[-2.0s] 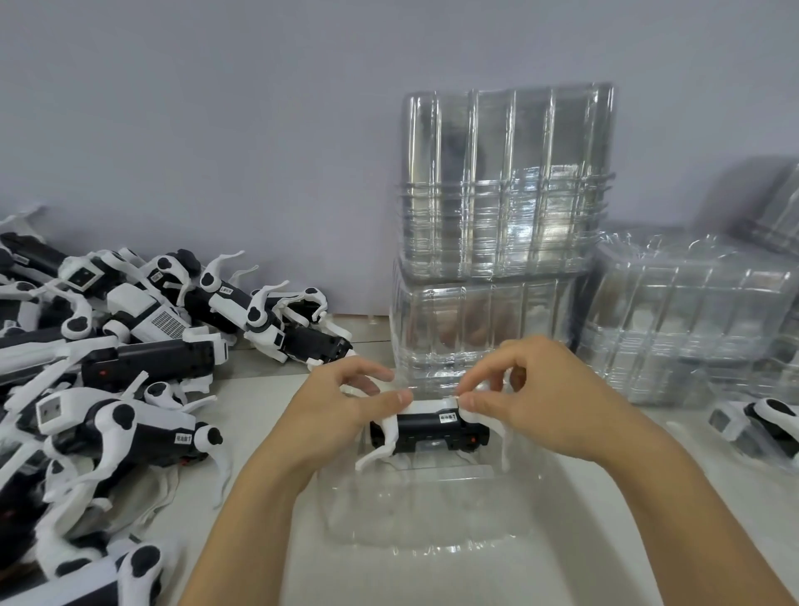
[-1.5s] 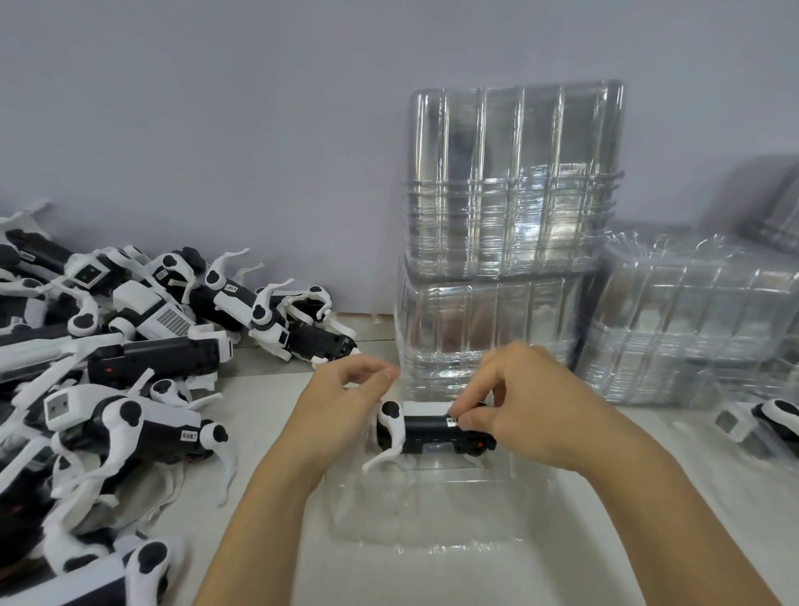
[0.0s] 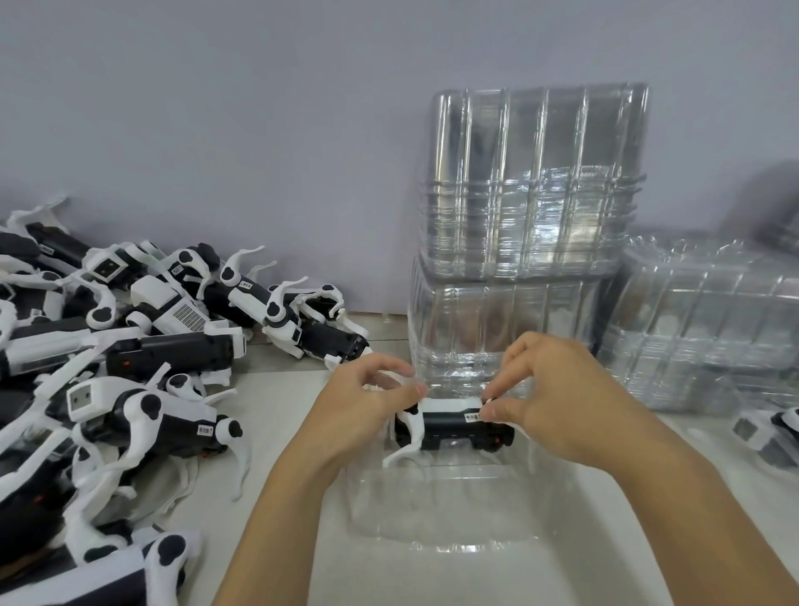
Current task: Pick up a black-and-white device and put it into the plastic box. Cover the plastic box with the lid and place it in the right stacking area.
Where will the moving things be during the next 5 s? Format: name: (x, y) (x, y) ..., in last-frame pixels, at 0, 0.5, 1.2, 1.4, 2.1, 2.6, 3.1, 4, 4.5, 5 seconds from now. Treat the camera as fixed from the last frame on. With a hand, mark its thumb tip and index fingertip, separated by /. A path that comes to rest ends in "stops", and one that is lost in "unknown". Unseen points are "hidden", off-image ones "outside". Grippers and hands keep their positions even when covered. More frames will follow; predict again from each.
black-and-white robot dog toy: (454, 426) (452, 424) (449, 425) (448, 426) (457, 426) (457, 423) (463, 425) (398, 237) (378, 268) (385, 271)
clear plastic tray: (452, 481) (452, 480) (449, 481) (448, 482) (460, 485) (459, 484) (463, 477) (377, 229) (356, 276) (361, 276)
left hand: (426, 380)/(420, 373) (406, 371)/(419, 370) (404, 368)/(421, 368) (404, 368)/(421, 370) (495, 444)/(416, 368) (484, 418)/(427, 369) (503, 504)/(491, 390) (341, 220)/(406, 240) (295, 265)/(386, 284) (297, 277)/(383, 286)
right hand: (471, 413)/(478, 411) (469, 398)/(469, 401) (486, 426)/(418, 450) (486, 422)/(420, 452) (484, 409)/(475, 405) (482, 407)/(479, 401) (487, 399)/(481, 396) (471, 295)/(460, 282) (412, 333)/(407, 300) (421, 340)/(416, 315)

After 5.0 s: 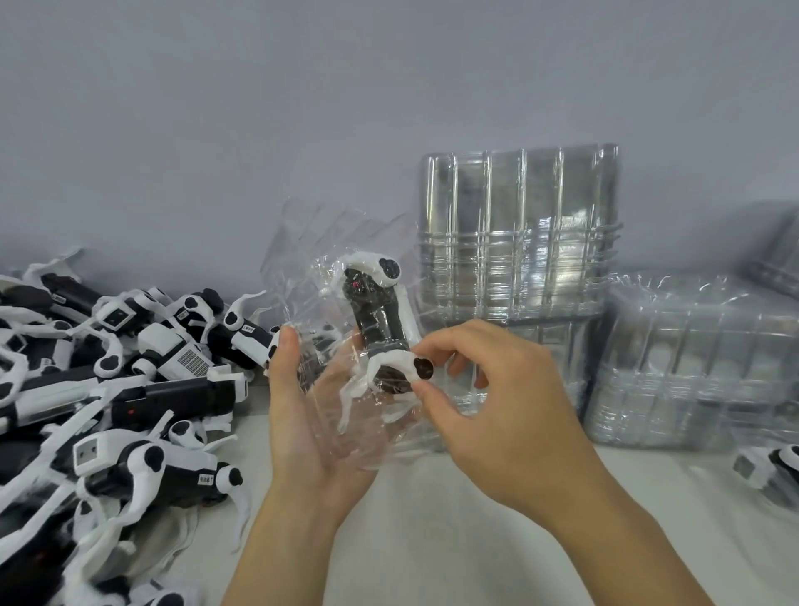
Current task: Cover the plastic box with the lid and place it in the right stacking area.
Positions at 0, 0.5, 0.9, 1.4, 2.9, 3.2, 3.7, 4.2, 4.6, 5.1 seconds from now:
black-and-white robot dog toy: (380, 321) (418, 342) (440, 354) (445, 352) (464, 310) (413, 278) (406, 287) (516, 427) (691, 385) outside
clear plastic tray: (356, 331) (387, 349) (404, 369) (411, 370) (509, 337) (414, 296) (383, 292) (522, 456) (694, 420) outside
left hand: (296, 330)/(379, 333) (352, 328)/(413, 336) (363, 350)/(427, 349) (368, 342)/(429, 346) (519, 415)/(472, 306) (385, 283)/(405, 280) (336, 274)/(401, 286) (571, 510)/(529, 408) outside/(711, 360) outside
right hand: (415, 387)/(409, 364) (455, 354)/(444, 362) (467, 326)/(464, 283) (472, 312)/(459, 278) (593, 296)/(570, 291) (521, 315)/(492, 301) (490, 329)/(472, 315) (761, 308)/(725, 283) outside outside

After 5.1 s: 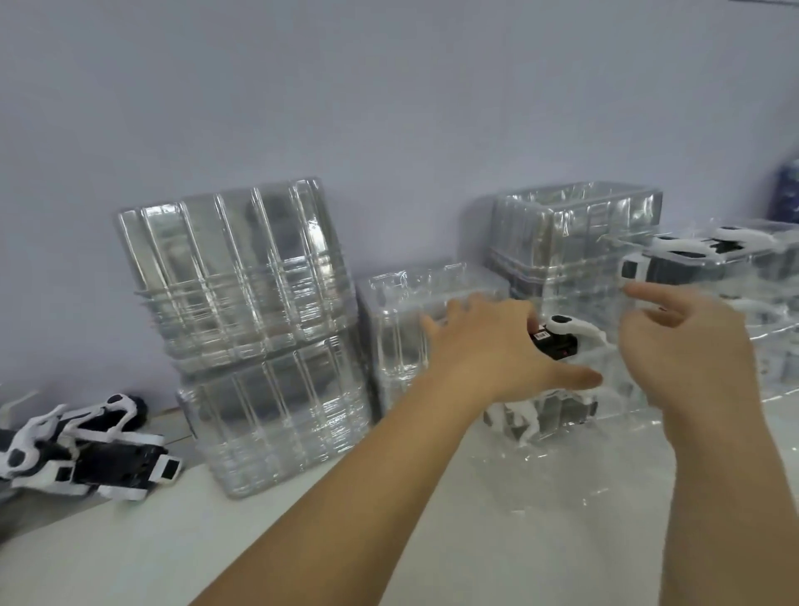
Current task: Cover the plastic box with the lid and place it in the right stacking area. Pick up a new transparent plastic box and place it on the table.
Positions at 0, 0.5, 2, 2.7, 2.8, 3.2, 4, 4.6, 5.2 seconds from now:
black-and-white robot dog toy: (549, 341) (573, 344) (540, 351) stops
clear plastic tray: (562, 375) (570, 380) (522, 378) stops
thick stack of clear plastic trays: (250, 312) (250, 312) (250, 312) (249, 300) (250, 301) (218, 271) (172, 265) (60, 313) (118, 321)
thin stack of clear plastic trays: (228, 244) (228, 244) (228, 244) (231, 237) (232, 238) (257, 206) (58, 275) outside (1, 348)
left hand: (607, 372)/(544, 334) (591, 371)/(562, 335) (436, 302)/(418, 305) (298, 201)/(279, 207) (295, 197)/(277, 206) (193, 172)/(200, 182) (36, 340)/(66, 318) outside (62, 408)/(53, 355)
right hand: (627, 322)/(614, 275) (621, 337)/(621, 287) (532, 326)/(503, 318) (534, 318)/(505, 313) (536, 312)/(508, 307) (427, 292)/(402, 279) (252, 354)/(241, 348) (187, 380)/(160, 367) (132, 402)/(176, 351)

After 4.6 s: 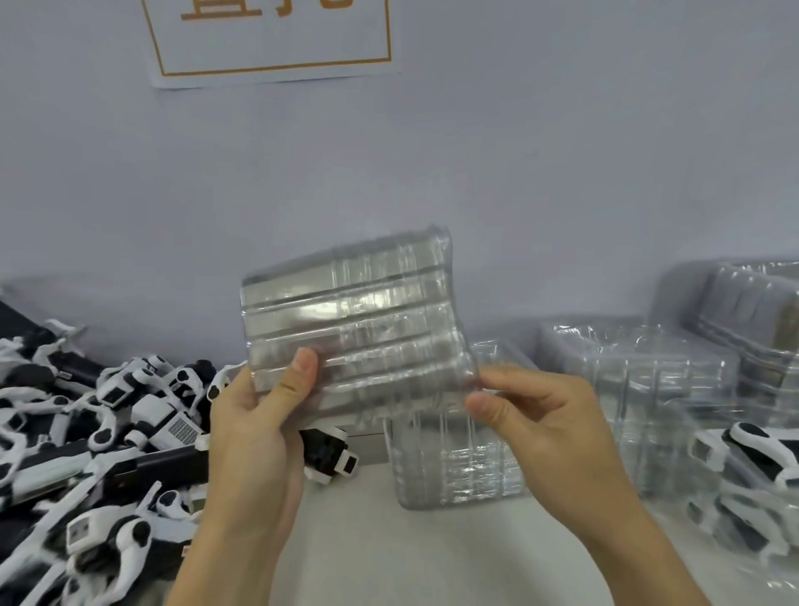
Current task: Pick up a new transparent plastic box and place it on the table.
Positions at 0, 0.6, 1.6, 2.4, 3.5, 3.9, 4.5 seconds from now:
thick stack of clear plastic trays: (390, 322) (450, 339) (483, 310) (440, 314) (470, 317) stops
thin stack of clear plastic trays: (306, 340) (370, 343) (257, 319) (214, 333) (279, 341) (360, 343) (337, 350)
left hand: (306, 362)/(320, 368) (400, 397)/(387, 354) (234, 351)/(257, 336) (161, 359)/(199, 341) (268, 344)/(283, 352) (362, 347)/(366, 354) (329, 354)/(340, 369)
right hand: (466, 396)/(451, 380) (447, 406)/(453, 368) (527, 346)/(522, 340) (513, 292)/(505, 322) (414, 325)/(412, 292) (394, 380)/(382, 382) (397, 399)/(368, 387)

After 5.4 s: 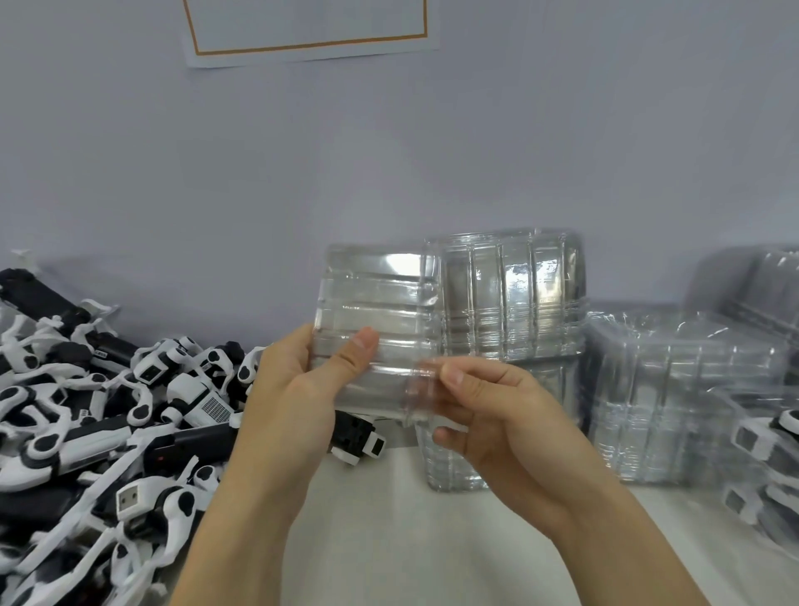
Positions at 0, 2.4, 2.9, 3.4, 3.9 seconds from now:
thin stack of clear plastic trays: (377, 327) (539, 211) (508, 228) (509, 215) (513, 213)
clear plastic tray: hidden (649, 332) (550, 388) (451, 436) (450, 433)
left hand: (377, 326)/(384, 338) (626, 154)/(581, 157) (593, 196)/(547, 183) (603, 202)/(537, 178) (451, 195)/(448, 198)
right hand: (439, 374)/(408, 371) (720, 337)/(728, 345) (629, 335)/(657, 357) (528, 381)/(526, 392) (535, 381)/(540, 391)

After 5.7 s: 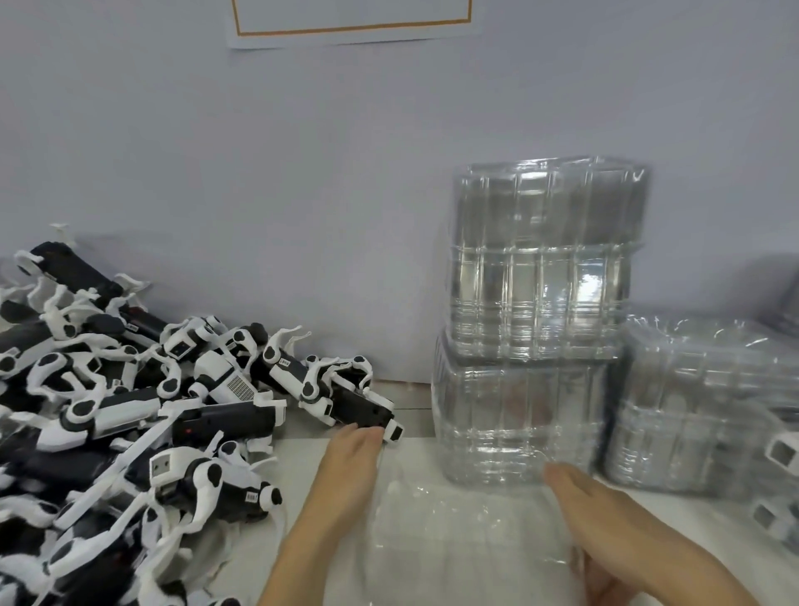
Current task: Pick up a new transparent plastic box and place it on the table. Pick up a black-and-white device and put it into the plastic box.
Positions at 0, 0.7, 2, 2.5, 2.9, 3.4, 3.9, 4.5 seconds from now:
clear plastic tray: (472, 544) (498, 531) stops
black-and-white robot dog toy: (293, 379) (303, 378) (462, 350) (503, 382) (481, 392) (511, 383) (509, 386) (507, 396)
black-and-white robot dog toy: (360, 411) (360, 411) (360, 411) (360, 411) (360, 411) (358, 506) (349, 447) (370, 429)
left hand: (378, 424)/(394, 435) (309, 410)/(316, 406) (411, 363)/(422, 343) (467, 402)/(494, 346) (435, 396)/(460, 352) (336, 528)/(387, 468) (371, 437)/(354, 430) (372, 458)/(388, 474)
right hand: (543, 454)/(528, 488) (516, 471)/(526, 479) (459, 422)/(543, 301) (525, 398)/(520, 358) (471, 425)/(480, 367) (495, 422)/(503, 386) (492, 424)/(501, 387) (491, 431)/(501, 392)

